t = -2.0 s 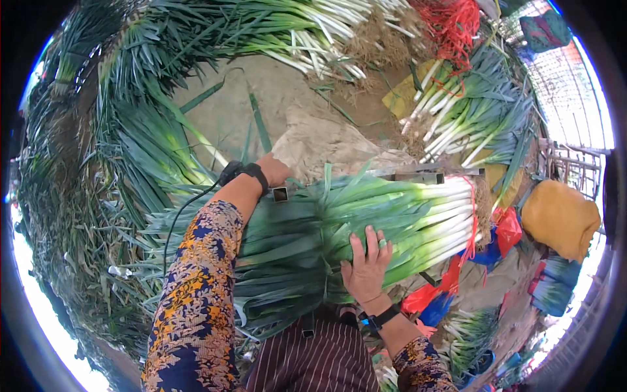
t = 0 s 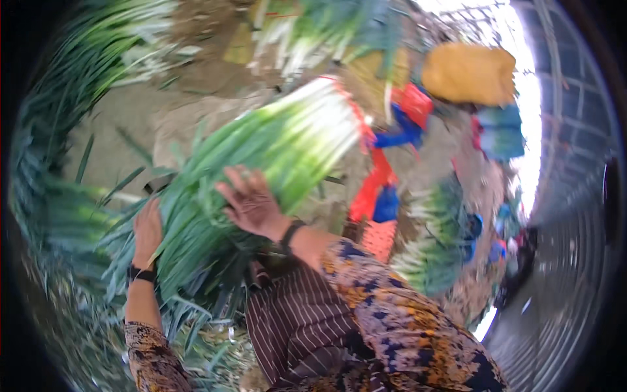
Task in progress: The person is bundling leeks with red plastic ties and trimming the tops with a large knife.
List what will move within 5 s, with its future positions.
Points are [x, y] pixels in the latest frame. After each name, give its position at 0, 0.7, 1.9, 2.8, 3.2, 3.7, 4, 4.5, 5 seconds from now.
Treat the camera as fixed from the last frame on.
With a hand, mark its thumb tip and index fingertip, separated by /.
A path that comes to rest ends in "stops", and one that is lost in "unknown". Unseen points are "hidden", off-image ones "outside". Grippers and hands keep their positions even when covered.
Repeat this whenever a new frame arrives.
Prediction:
long knife with orange handle: hidden [308, 257] [280, 255] [292, 272] [300, 282] [420, 274] [412, 311] [415, 348] [364, 345]
large tied bundle of leeks: [240, 181] [238, 197] stops
left hand: [159, 210]/[158, 197] [150, 212]/[142, 192] [93, 230]/[86, 216] [140, 217]/[123, 210] [141, 213]/[128, 209] [293, 345]/[289, 339] outside/[411, 374] outside outside
right hand: [230, 207]/[224, 181] [330, 289]/[328, 288] [259, 249]/[256, 243] [287, 262]/[280, 254] [275, 280]/[268, 271] [493, 263]/[494, 253] [526, 293]/[526, 285] [526, 303]/[524, 301] [465, 315]/[466, 305]

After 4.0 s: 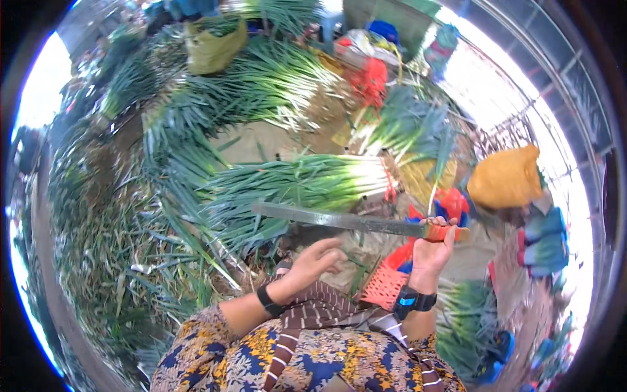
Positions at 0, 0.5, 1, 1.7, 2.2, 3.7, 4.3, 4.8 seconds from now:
long knife with orange handle: [361, 223] [355, 243] [326, 253] [338, 209] [330, 215] [287, 205] stops
left hand: [336, 252]/[342, 245] [326, 262]/[339, 278] [304, 260]/[313, 269] [288, 218]/[287, 197] [252, 213]/[260, 194] [274, 180]/[274, 172] stops
right hand: [457, 225]/[454, 218] [461, 233]/[454, 227] [413, 268]/[414, 258] [339, 271]/[343, 270] [333, 271]/[335, 270] [297, 234]/[299, 234] [294, 233]/[297, 237] [294, 234]/[299, 239]

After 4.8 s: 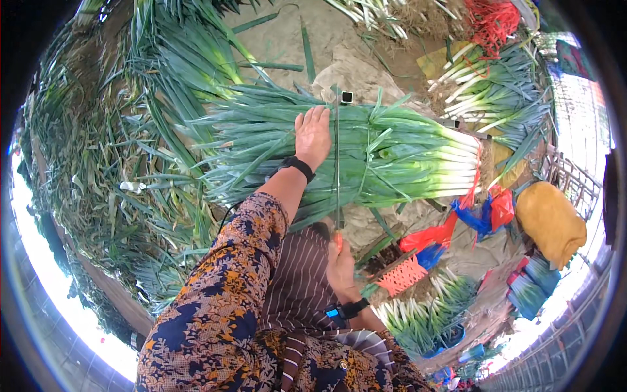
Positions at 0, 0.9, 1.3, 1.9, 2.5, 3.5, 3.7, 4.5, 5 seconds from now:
long knife with orange handle: [338, 174] [336, 147] [336, 158] [337, 147] [338, 149] [339, 150] [314, 151] [339, 148] [339, 165]
left hand: [323, 125]/[326, 108] [322, 121]/[325, 110] [323, 110]/[321, 103] [326, 111]/[323, 103] [324, 115]/[317, 123] [334, 115]/[331, 115] [320, 122]/[321, 121] [321, 120]/[315, 124] [318, 120]/[314, 123]
right hand: [333, 241]/[337, 241] [331, 184]/[340, 194] [332, 206]/[339, 209] [336, 182]/[342, 194] [334, 179]/[341, 181] [336, 164]/[340, 179] [325, 171]/[329, 192] [329, 170]/[340, 182] [337, 188]/[347, 199]

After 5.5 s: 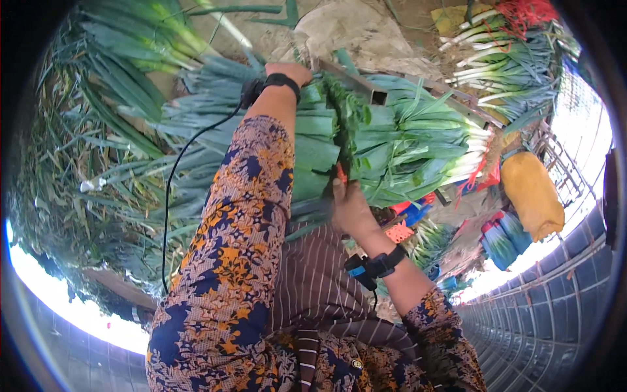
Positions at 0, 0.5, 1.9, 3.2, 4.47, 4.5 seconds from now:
long knife with orange handle: [343, 152] [347, 182] [344, 213] [324, 203] hidden hidden
right hand: [335, 179]/[345, 186] [354, 230]/[358, 231] [344, 263]/[348, 248] [320, 243]/[323, 234] [324, 224]/[324, 220] [322, 225]/[323, 221]

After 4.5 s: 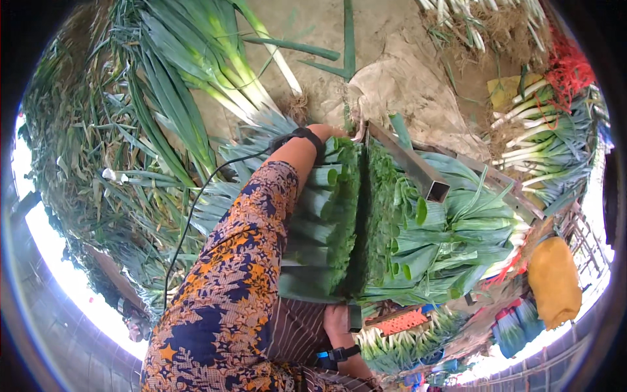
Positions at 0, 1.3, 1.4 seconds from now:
left hand: [342, 135]/[339, 134] [324, 153]/[321, 148] [321, 156]/[318, 148]

